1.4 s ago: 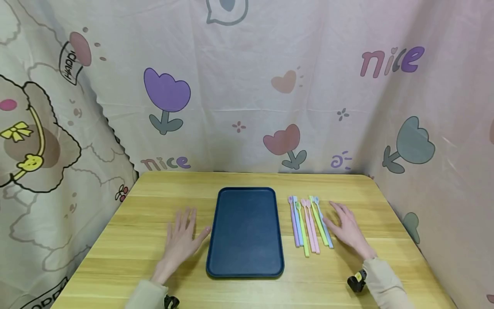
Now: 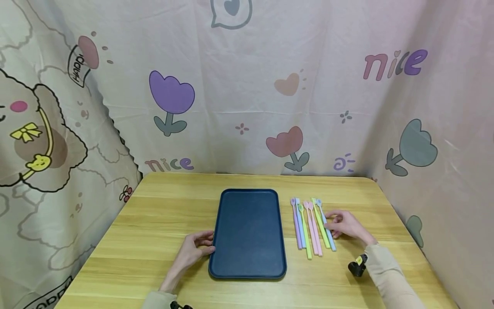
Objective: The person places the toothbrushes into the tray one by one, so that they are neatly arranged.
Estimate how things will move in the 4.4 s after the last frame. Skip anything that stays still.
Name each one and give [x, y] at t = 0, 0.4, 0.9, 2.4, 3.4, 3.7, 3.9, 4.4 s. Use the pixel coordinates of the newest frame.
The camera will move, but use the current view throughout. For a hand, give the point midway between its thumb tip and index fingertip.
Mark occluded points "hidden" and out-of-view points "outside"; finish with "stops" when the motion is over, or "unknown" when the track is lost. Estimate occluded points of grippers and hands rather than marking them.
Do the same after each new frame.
light blue toothbrush: [326, 225] [326, 225] [328, 225] [296, 219] [249, 222] [242, 223] [238, 223] [233, 224]
right hand: [321, 224] [321, 226] [323, 227] [291, 218] [244, 222] [236, 222] [232, 223] [226, 226]

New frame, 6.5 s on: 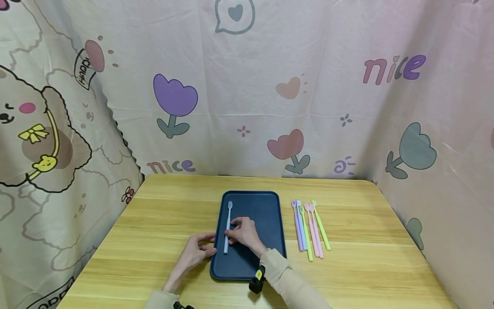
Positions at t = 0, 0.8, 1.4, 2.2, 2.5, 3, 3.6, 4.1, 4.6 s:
right hand: [221, 230] [223, 229] [245, 226] [310, 221] [321, 224] [320, 225] [321, 228] [318, 231] [319, 232]

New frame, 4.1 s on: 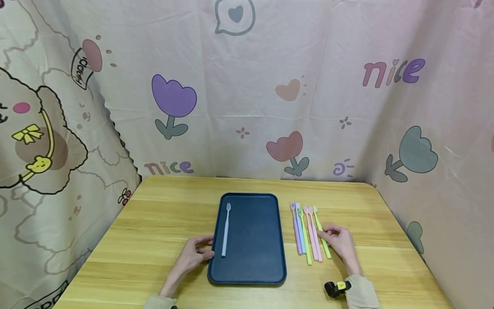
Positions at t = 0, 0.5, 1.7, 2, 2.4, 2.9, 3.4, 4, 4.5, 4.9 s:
lime green toothbrush: [322, 233] [323, 233] [324, 230] [323, 229] [316, 225] [296, 224] [274, 227] [257, 227] [246, 227] [241, 227]
right hand: [317, 234] [319, 235] [322, 234] [320, 232] [312, 228] [290, 227] [268, 231] [250, 231] [238, 232] [232, 232]

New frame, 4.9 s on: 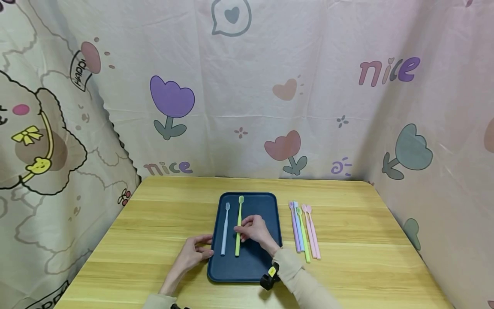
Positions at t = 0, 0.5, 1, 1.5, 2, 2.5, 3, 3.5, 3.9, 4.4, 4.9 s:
right hand: [231, 231] [229, 232] [228, 232] [228, 231] [227, 233] [225, 233] [225, 233] [225, 233] [231, 231] [269, 227] [311, 226]

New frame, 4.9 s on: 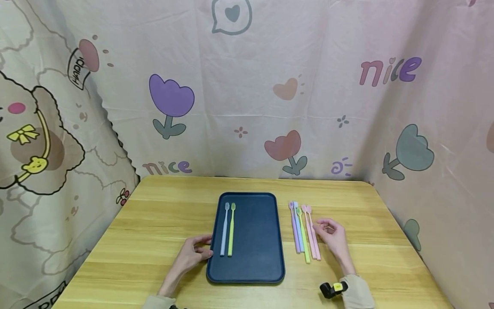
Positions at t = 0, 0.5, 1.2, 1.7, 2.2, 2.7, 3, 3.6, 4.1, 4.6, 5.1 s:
pink toothbrush: [313, 233] [313, 233] [314, 233] [316, 233] [316, 233] [316, 232] [317, 232] [318, 233] [317, 231] [316, 227] [304, 225]
right hand: [312, 226] [311, 230] [311, 231] [312, 230] [311, 233] [311, 234] [313, 234] [314, 234] [313, 231] [312, 229] [298, 228]

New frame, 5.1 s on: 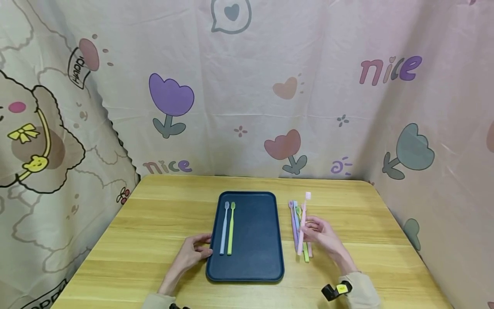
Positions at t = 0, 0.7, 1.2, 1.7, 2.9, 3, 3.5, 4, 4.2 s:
pink toothbrush: [303, 224] [271, 224] [257, 224] [248, 225] [240, 228] stops
right hand: [298, 228] [265, 227] [250, 227] [241, 229] [233, 232] stops

